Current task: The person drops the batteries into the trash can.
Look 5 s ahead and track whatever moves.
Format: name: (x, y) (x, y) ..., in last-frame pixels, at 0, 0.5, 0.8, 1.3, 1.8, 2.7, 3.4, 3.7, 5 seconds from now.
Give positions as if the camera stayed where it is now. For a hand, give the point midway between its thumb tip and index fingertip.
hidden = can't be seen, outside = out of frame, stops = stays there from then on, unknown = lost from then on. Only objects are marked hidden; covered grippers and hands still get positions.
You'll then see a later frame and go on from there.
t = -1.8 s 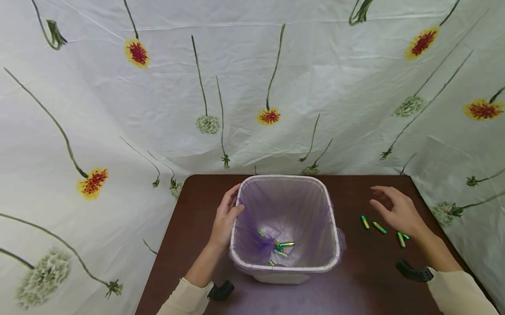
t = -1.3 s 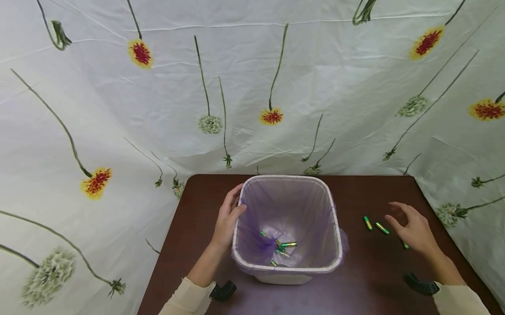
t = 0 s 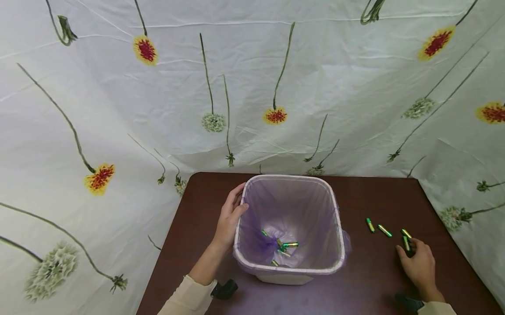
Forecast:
green and gold battery: (406, 243) (404, 244) (403, 245) (408, 246) (404, 236) (390, 217) (375, 202) (370, 197) (328, 181)
right hand: (394, 242) (395, 244) (393, 244) (399, 245) (392, 236) (377, 216) (365, 203) (360, 198) (319, 183)

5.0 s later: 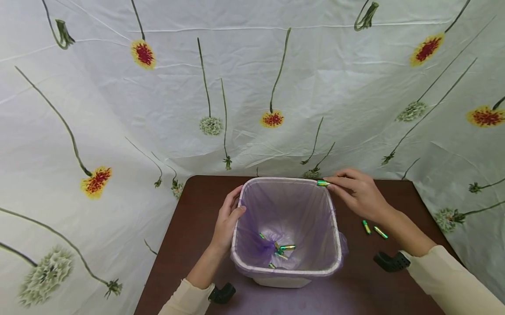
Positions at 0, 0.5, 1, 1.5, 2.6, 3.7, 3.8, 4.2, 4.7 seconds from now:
green and gold battery: (324, 183) (307, 183) (290, 211) (285, 237) stops
right hand: (316, 185) (299, 184) (290, 184) (302, 184) (334, 189) (364, 201) (366, 202) (379, 212) (394, 230)

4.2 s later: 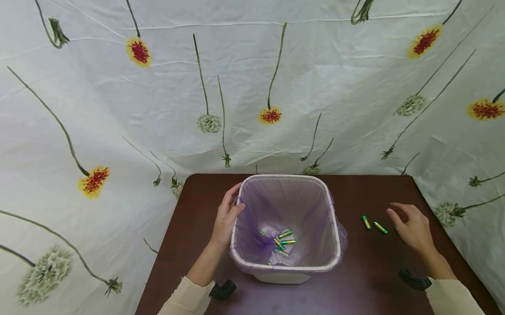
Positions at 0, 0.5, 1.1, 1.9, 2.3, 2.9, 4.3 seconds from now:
green and gold battery: (401, 234) (400, 234) (399, 234) (402, 232) (400, 228) (395, 218) (369, 193)
right hand: (379, 208) (393, 225) (389, 233) (389, 232) (385, 227) (381, 217) (353, 192)

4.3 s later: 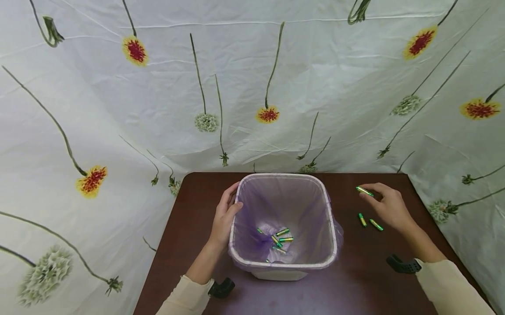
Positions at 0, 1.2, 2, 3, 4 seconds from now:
green and gold battery: (365, 192) (315, 180) (283, 196) hidden hidden
right hand: (349, 191) (300, 183) (275, 184) (304, 183) (344, 183)

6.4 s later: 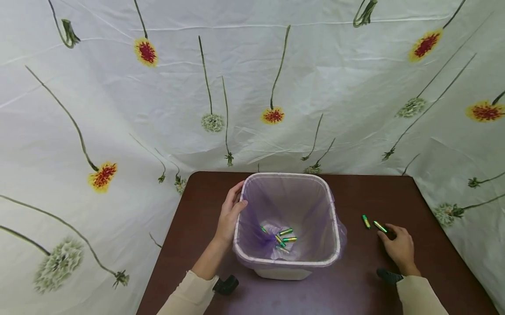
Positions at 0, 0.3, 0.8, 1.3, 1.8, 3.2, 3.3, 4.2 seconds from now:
green and gold battery: (380, 227) (380, 226) (385, 227) (386, 227) (387, 220) (383, 205) (383, 203) (372, 189)
right hand: (371, 228) (372, 229) (375, 228) (377, 228) (377, 221) (372, 204) (373, 203) (363, 189)

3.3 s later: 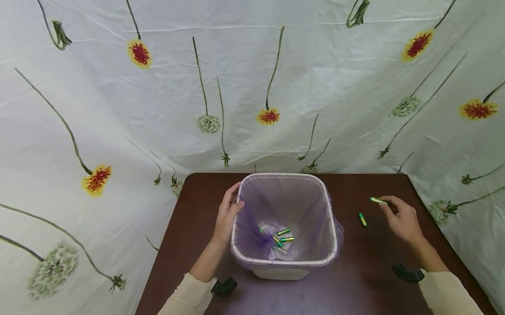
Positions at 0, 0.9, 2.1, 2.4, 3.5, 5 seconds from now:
green and gold battery: (379, 201) (368, 188) (330, 172) (317, 172) (291, 249) (291, 249)
right hand: (369, 202) (359, 188) (322, 173) (308, 174) (302, 175) (337, 179)

